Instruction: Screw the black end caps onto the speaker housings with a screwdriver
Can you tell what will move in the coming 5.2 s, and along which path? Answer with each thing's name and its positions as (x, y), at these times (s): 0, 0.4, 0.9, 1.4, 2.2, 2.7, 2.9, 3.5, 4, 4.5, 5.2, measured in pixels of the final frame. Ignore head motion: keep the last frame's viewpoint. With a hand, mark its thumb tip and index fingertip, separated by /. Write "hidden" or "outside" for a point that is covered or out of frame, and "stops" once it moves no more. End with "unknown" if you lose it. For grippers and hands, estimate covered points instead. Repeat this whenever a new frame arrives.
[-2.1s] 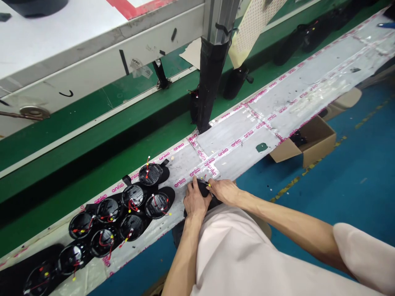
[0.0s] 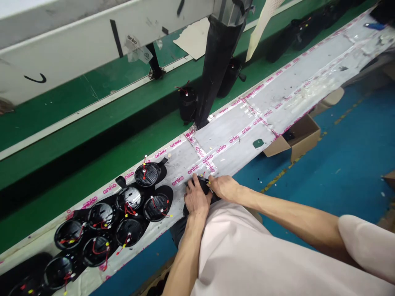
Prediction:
black cylindrical speaker housing: (206, 189) (202, 188) (202, 186) (203, 212) (207, 236) (206, 191) (201, 192) (199, 191) (201, 188) stops
yellow and black utility knife: (211, 183) (207, 182) (227, 173) (227, 210) (231, 219) (231, 186) (221, 182) (207, 184) (208, 180) stops
left hand: (208, 189)/(194, 174) (205, 189)/(192, 173) (206, 186)/(188, 169) (189, 191)/(172, 177) (186, 218)/(175, 189) (199, 180)/(184, 172) stops
right hand: (209, 185)/(212, 181) (205, 185)/(207, 180) (219, 175)/(219, 174) (213, 205)/(206, 192) (213, 221)/(207, 209) (217, 177)/(216, 177) (219, 183)/(216, 180) (207, 186)/(208, 185) (214, 186)/(208, 182) (214, 187)/(210, 183) (210, 184)/(209, 182)

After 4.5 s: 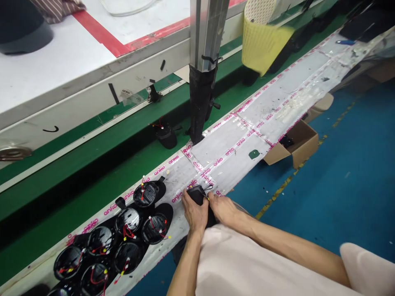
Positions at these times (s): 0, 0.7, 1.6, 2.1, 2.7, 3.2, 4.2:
black cylindrical speaker housing: (201, 203) (201, 203) (190, 217) (175, 234) (178, 275) outside outside
yellow and black utility knife: (209, 196) (208, 195) hidden hidden (209, 257) (201, 241) (200, 255)

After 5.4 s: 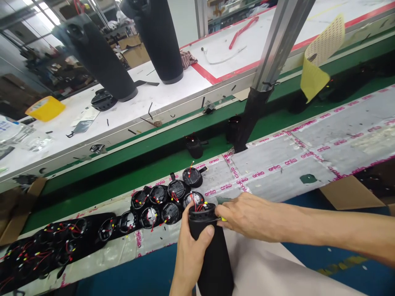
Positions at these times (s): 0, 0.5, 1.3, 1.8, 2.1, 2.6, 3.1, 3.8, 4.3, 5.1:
black cylindrical speaker housing: (211, 251) (212, 251) (214, 257) (208, 256) (206, 257) (205, 260) (208, 261) (204, 260) (203, 261) (206, 268)
yellow and black utility knife: (223, 220) (222, 222) (221, 225) (223, 216) (217, 219) (216, 226) (216, 229) (217, 227) (214, 224) (213, 233)
left hand: (209, 222)/(194, 202) (210, 225)/(191, 205) (209, 227)/(192, 210) (200, 227)/(186, 211) (196, 230)/(189, 209) (202, 233)/(188, 211) (205, 234)/(188, 215) (201, 238)/(189, 212) (199, 235)/(184, 212) (206, 239)/(186, 217)

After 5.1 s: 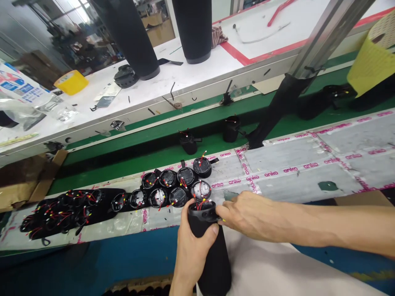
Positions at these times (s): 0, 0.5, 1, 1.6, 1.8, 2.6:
left hand: (214, 223)/(195, 201) (205, 224)/(194, 202) (205, 225)/(196, 204) (206, 224)/(192, 203) (207, 224)/(192, 204) (207, 220)/(191, 204)
right hand: (225, 218)/(227, 219) (220, 222)/(225, 220) (215, 224)/(222, 219) (217, 218)/(222, 218) (223, 214)/(224, 220) (229, 210)/(225, 219)

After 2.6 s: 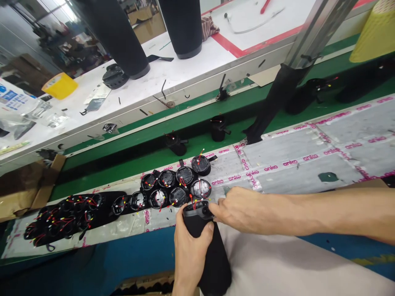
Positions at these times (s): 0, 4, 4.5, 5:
black cylindrical speaker housing: (209, 248) hidden hidden (208, 219)
yellow and black utility knife: (216, 216) (247, 169) stops
black cylindrical speaker housing: (218, 128) (279, 130) (284, 132) (281, 131)
right hand: (229, 209)/(225, 218) (284, 136)/(288, 132) (284, 140)/(294, 124) (248, 152)/(246, 135)

